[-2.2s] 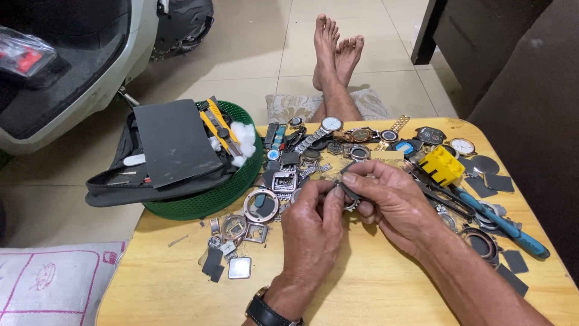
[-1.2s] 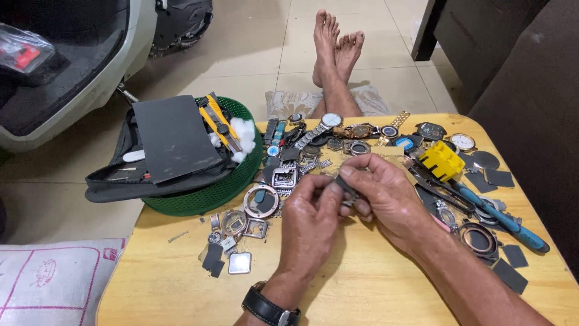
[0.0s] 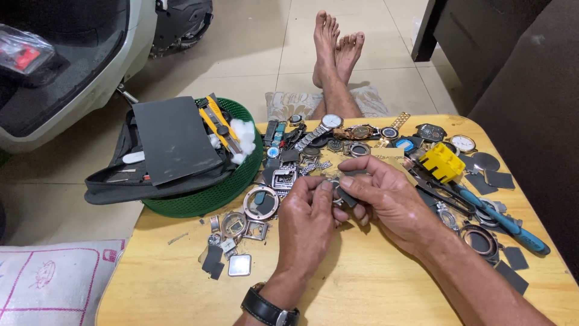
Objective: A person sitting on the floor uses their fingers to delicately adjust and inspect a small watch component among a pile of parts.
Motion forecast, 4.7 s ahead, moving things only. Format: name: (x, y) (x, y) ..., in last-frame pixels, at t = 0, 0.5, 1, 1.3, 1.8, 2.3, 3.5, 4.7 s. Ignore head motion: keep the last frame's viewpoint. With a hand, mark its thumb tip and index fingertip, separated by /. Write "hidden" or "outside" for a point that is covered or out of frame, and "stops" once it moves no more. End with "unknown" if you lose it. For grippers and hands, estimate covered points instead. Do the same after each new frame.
round silver watch case: (338, 194) (345, 194) (347, 200) (349, 202) (344, 198) (340, 195) (337, 191) (346, 197)
left hand: (332, 190)/(333, 183) (339, 193)/(343, 186) (337, 199)/(337, 180) (339, 199)/(335, 176) (333, 198)/(323, 168) (328, 191)/(335, 181) (330, 186)/(332, 182) (337, 196)/(340, 194)

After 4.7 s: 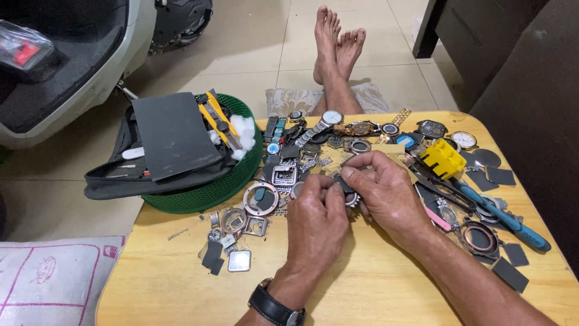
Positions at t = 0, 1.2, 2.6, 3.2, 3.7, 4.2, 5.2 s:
left hand: (339, 192)/(341, 190) (338, 191)/(347, 181) (340, 189)/(342, 187) (344, 190)/(343, 179) (334, 189)/(331, 169) (335, 189)/(332, 168) (346, 193)/(345, 172)

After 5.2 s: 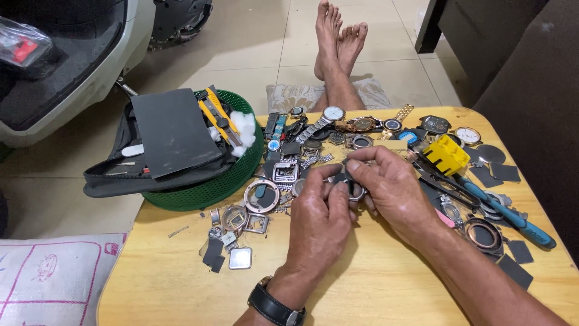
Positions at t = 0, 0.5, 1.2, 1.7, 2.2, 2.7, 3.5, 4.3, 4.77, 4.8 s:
round silver watch case: (351, 188) (351, 189) (351, 188) (344, 187) (347, 189) (349, 186) (348, 187) (348, 187) (338, 187) (338, 187)
left hand: (345, 189)/(344, 168) (343, 190)/(341, 167) (343, 188)/(339, 163) (336, 185)/(323, 158) (335, 186)/(323, 157) (340, 187)/(328, 159) (339, 186)/(331, 161) (344, 190)/(350, 176) (326, 181)/(337, 179) (325, 179)/(336, 178)
right hand: (353, 169)/(348, 160) (354, 172)/(346, 162) (353, 171)/(353, 159) (350, 180)/(347, 173) (353, 179)/(348, 167) (356, 173)/(353, 159) (355, 171)/(354, 162) (355, 177)/(354, 157) (343, 177)/(347, 170) (341, 179)/(346, 172)

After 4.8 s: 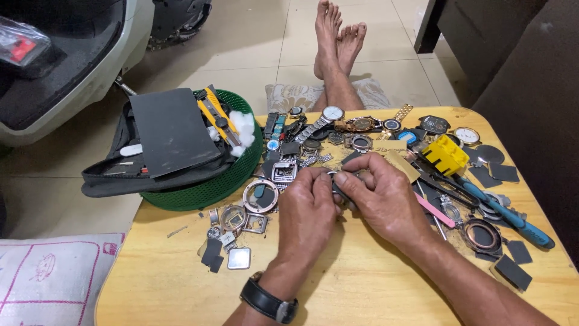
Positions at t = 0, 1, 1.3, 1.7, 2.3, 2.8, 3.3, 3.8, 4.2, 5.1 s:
small dark sandpaper piece: (346, 180) (347, 175) (348, 175) (347, 175) (349, 174) (347, 174) (347, 173) (347, 172) (348, 168) (349, 173)
left hand: (324, 178)/(335, 177) (323, 181)/(336, 181) (335, 183)/(340, 183) (328, 180)/(336, 181) (329, 181)/(336, 180) (334, 184)/(341, 186) (337, 186)/(341, 182) (335, 183)/(338, 179) (342, 186)/(346, 185) (332, 183)/(334, 175)
right hand: (340, 177)/(345, 171) (343, 170)/(348, 168) (343, 172)/(349, 176) (342, 176)/(350, 179) (348, 172)/(350, 172) (346, 174)/(344, 170) (348, 175)/(352, 169) (346, 179)/(350, 172) (349, 174)/(353, 168) (348, 176)/(357, 161)

